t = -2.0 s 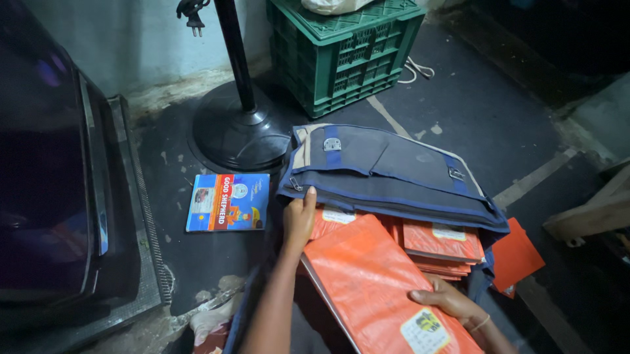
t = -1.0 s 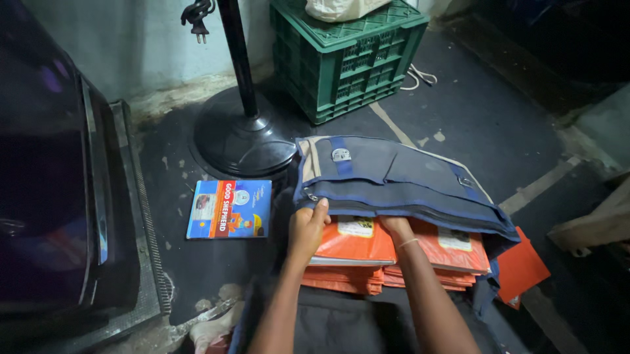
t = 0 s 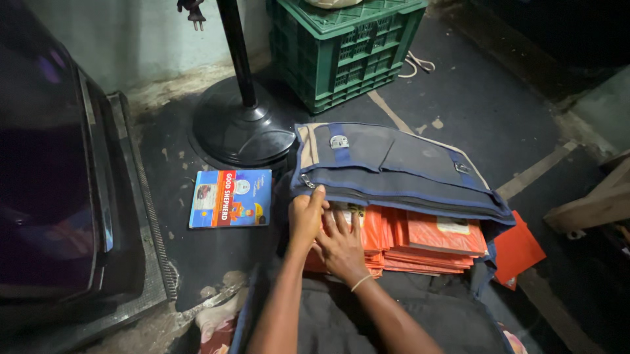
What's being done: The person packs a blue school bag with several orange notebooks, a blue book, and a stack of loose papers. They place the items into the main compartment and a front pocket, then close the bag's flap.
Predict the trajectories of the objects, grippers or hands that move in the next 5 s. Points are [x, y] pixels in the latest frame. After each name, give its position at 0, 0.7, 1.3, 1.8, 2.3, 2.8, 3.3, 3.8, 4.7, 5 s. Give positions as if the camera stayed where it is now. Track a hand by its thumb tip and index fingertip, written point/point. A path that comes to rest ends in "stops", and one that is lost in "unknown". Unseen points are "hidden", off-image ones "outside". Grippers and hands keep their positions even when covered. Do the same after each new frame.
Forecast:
orange notebook with label: [359, 228] [342, 225] [337, 226] [344, 225] [345, 224] [341, 218] stops
left hand: [321, 189]/[325, 207] [314, 199]/[309, 215] [305, 200]/[307, 191] [307, 202]/[301, 192] [290, 227]/[300, 233] [290, 228]/[295, 220] [293, 215]/[305, 231] [273, 216]/[278, 215] [287, 230]/[288, 230] [294, 247]/[299, 237]
right hand: [314, 245]/[315, 225] [392, 215]/[390, 212] [389, 214]/[380, 204] [395, 219]/[387, 203] [400, 246]/[387, 233] [392, 237]/[388, 225] [385, 223]/[384, 215] [376, 229]/[384, 217] [354, 251]/[382, 215] [363, 281]/[393, 232]

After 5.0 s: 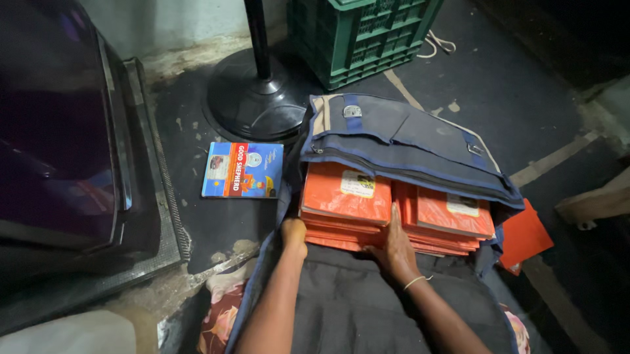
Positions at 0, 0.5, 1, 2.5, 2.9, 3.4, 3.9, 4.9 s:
left hand: [299, 217]/[304, 208] [361, 274]/[347, 264] [360, 278]/[352, 270] [294, 188]/[310, 196] [304, 198]/[311, 204] [302, 204]/[310, 215] [300, 197]/[306, 204] [315, 183]/[317, 179]
right hand: [364, 251]/[397, 205] [364, 259]/[377, 241] [360, 251]/[363, 246] [387, 229]/[376, 235] [395, 229]/[380, 242] [396, 227]/[389, 240] [391, 229]/[390, 241] [392, 192]/[383, 189]

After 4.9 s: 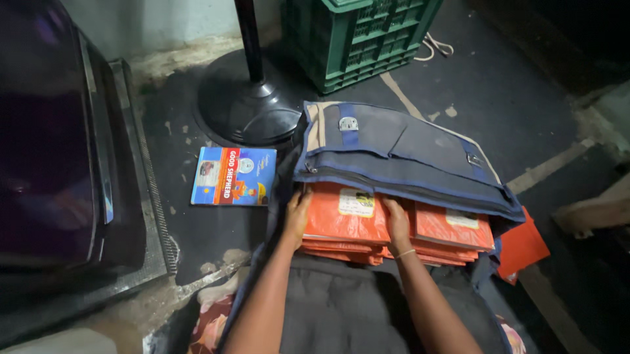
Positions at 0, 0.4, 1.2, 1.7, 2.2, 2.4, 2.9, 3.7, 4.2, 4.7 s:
left hand: [309, 194]/[311, 189] [307, 188]/[308, 186] [286, 188]/[294, 187] [289, 189]/[294, 183] [291, 189]/[297, 184] [292, 189]/[298, 184] [294, 190]/[300, 186] [311, 200]/[306, 183] [308, 196]/[304, 182] [301, 190]/[301, 180]
right hand: [387, 200]/[379, 197] [378, 213]/[383, 203] [293, 306]/[280, 280] [299, 265]/[288, 257] [323, 273]/[300, 272] [314, 249]/[305, 253] [306, 261]/[327, 270] [321, 253]/[330, 255] [314, 272]/[332, 272] [378, 210]/[376, 195]

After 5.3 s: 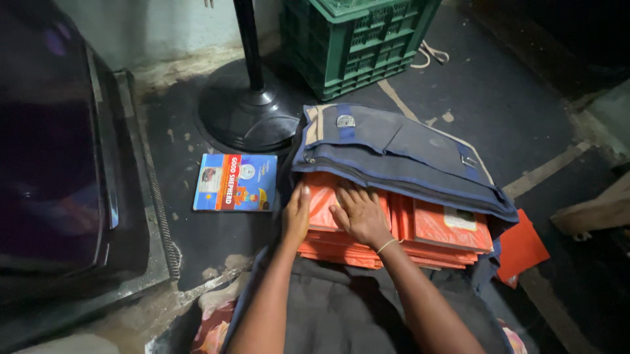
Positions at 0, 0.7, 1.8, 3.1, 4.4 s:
blue Good Shepherd book: [235, 182] [235, 182] [233, 143] [444, 259] [447, 222]
left hand: [305, 189]/[304, 180] [199, 187]/[175, 193] [225, 145]/[212, 138] [390, 176]/[388, 190] [396, 178]/[398, 198]
right hand: [333, 207]/[340, 187] [328, 211]/[337, 186] [326, 210]/[337, 187] [489, 273]/[475, 262] [414, 243]/[428, 222]

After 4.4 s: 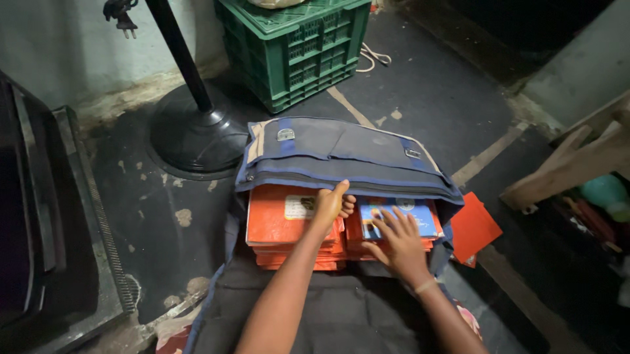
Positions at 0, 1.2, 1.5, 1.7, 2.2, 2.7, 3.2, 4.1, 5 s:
orange booklets with spiral notepad: [474, 226] [474, 226] [478, 228] [476, 227] [481, 221] [518, 146] [357, 126] [318, 159] [325, 197]
blue school bag: [345, 162] [354, 165] [356, 162] [358, 161] [357, 163] [346, 162] stops
left hand: [346, 181]/[351, 201] [347, 189]/[337, 211] [349, 189]/[339, 210] [350, 188]/[340, 212] [349, 188]/[338, 210] [366, 194]/[360, 197] [325, 155]/[326, 144] [311, 173]/[310, 165] [319, 209]/[297, 177]
right hand: [368, 243]/[378, 221] [492, 202]/[482, 204] [480, 235]/[482, 238] [475, 230]/[470, 237] [469, 225]/[473, 222] [502, 182]/[507, 174] [377, 147]/[377, 132] [340, 143]/[345, 136] [389, 179]/[353, 182]

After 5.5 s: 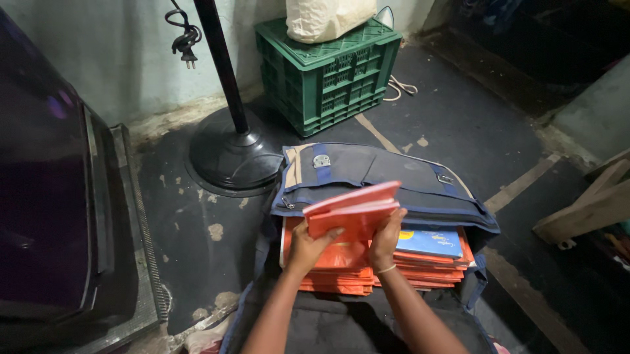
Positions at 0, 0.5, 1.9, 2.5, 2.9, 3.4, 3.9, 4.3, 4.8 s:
orange booklets with spiral notepad: [351, 211] [348, 212] [354, 206] [345, 228] [375, 208] [372, 217] [331, 197] [352, 218] [345, 214]
left hand: [341, 230]/[336, 214] [338, 227]/[336, 217] [319, 220]/[329, 220] [338, 230]/[335, 219] [346, 232]/[345, 216] [351, 239]/[349, 220] [334, 225]/[334, 208] [339, 239]/[337, 225] [340, 238]/[339, 222]
right hand: [403, 212]/[386, 196] [372, 208]/[387, 187] [387, 210]/[376, 206] [383, 256]/[358, 247] [429, 202]/[402, 193] [408, 210]/[397, 194] [414, 202]/[378, 197] [376, 221]/[374, 203] [340, 221]/[349, 184]

